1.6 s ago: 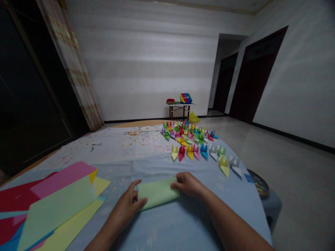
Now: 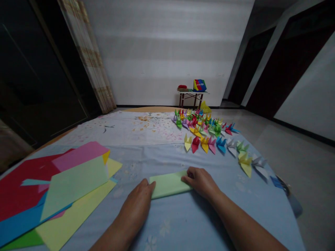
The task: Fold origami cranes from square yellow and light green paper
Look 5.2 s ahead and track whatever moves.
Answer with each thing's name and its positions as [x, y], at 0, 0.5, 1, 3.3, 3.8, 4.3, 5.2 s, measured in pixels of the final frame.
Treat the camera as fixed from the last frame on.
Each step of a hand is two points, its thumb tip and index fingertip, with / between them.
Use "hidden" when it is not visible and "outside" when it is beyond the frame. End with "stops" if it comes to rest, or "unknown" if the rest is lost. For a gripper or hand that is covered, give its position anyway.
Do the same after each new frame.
light green paper sheet: [170, 184] [170, 184] [170, 184] [171, 181] [171, 183] [173, 183] [177, 186]
right hand: [184, 178]/[189, 180] [184, 178]/[188, 179] [184, 179]/[187, 177] [175, 195]/[177, 192] [177, 198]/[176, 192] [187, 196]/[183, 189] [184, 186]/[177, 173]

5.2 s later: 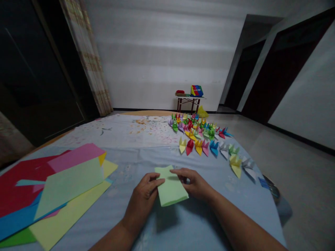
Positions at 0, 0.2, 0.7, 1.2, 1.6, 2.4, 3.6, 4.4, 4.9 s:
light green paper sheet: [170, 185] [171, 193] [168, 184] [168, 182] [167, 183] [166, 185] [167, 184] stops
left hand: [159, 187]/[167, 182] [163, 199]/[169, 191] [167, 196]/[166, 203] [161, 195]/[165, 187] [164, 197]/[166, 196] [161, 191]/[162, 190] [158, 198]/[161, 190] [162, 194]/[161, 190] [162, 195]/[161, 190]
right hand: [176, 185]/[170, 173] [178, 191]/[171, 190] [175, 194]/[175, 196] [172, 186]/[173, 182] [172, 188]/[171, 179] [172, 188]/[171, 177] [172, 188]/[171, 175] [172, 189]/[172, 173] [166, 197]/[173, 169]

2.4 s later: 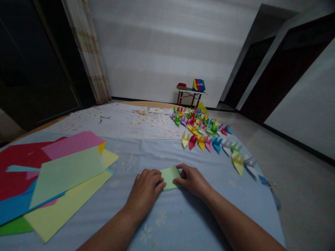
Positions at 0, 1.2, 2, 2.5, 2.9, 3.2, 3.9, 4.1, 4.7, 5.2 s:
left hand: [165, 184]/[165, 183] [161, 191]/[165, 183] [166, 187]/[165, 183] [166, 188]/[165, 183] [166, 189]/[164, 184] [166, 189]/[165, 184] [164, 181]/[162, 165] [164, 180]/[160, 167] [167, 180]/[171, 179] [170, 190]/[173, 184]
right hand: [176, 181]/[175, 170] [176, 181]/[175, 169] [175, 182]/[175, 167] [170, 190]/[176, 162] [186, 181]/[185, 159] [171, 189]/[175, 162] [175, 186]/[175, 166] [175, 183]/[177, 161] [180, 181]/[179, 182] [184, 186]/[180, 186]

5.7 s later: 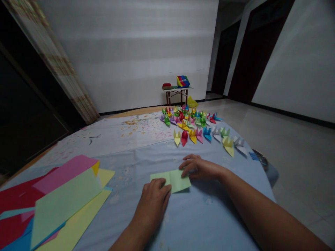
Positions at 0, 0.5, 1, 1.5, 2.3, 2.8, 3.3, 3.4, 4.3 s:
light green paper sheet: [171, 182] [167, 180] [165, 180] [165, 180] [164, 181] [164, 180] [167, 178] stops
left hand: [170, 193]/[173, 188] [172, 195]/[176, 195] [170, 198]/[176, 187] [169, 198]/[175, 187] [172, 203]/[178, 191] [174, 197]/[176, 193] [173, 189]/[174, 187] [173, 189]/[174, 186] [172, 190]/[181, 181]
right hand: [189, 179]/[182, 178] [178, 174]/[180, 173] [174, 175]/[177, 173] [174, 174]/[176, 173] [175, 175]/[177, 172] [175, 175]/[177, 172] [174, 181]/[174, 160] [173, 182]/[174, 160] [179, 176]/[180, 157]

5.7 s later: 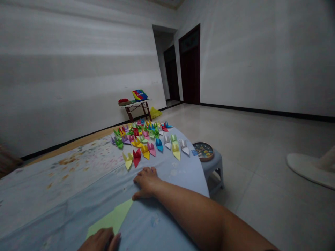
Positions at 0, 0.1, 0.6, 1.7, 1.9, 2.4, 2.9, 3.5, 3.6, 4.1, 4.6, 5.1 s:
light green paper sheet: [111, 222] [112, 219] [122, 210] [120, 222] [120, 221] [120, 223] [118, 225] [111, 228] [111, 227] stops
right hand: [131, 201]/[134, 183] [131, 202]/[130, 184] [128, 204]/[126, 191] [128, 207]/[122, 198] [128, 207]/[122, 200] [134, 205]/[124, 204] [136, 214]/[124, 219] [124, 219]/[129, 217] [123, 215]/[131, 213] [123, 213]/[129, 209] [123, 213]/[129, 210] [124, 213]/[126, 203]

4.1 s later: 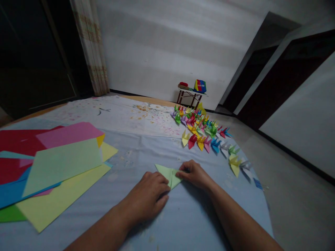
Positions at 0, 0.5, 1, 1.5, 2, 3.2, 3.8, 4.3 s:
left hand: [169, 199]/[174, 195] [170, 203]/[176, 193] [171, 200]/[176, 193] [171, 200]/[175, 192] [170, 200]/[174, 194] [168, 189]/[172, 184] [165, 173]/[162, 161] [167, 172]/[169, 162]
right hand: [177, 174]/[180, 175] [177, 173]/[180, 175] [177, 174]/[178, 168] [175, 178]/[181, 159] [191, 168]/[197, 154] [175, 179]/[174, 169] [176, 169]/[178, 169] [181, 166]/[179, 170]

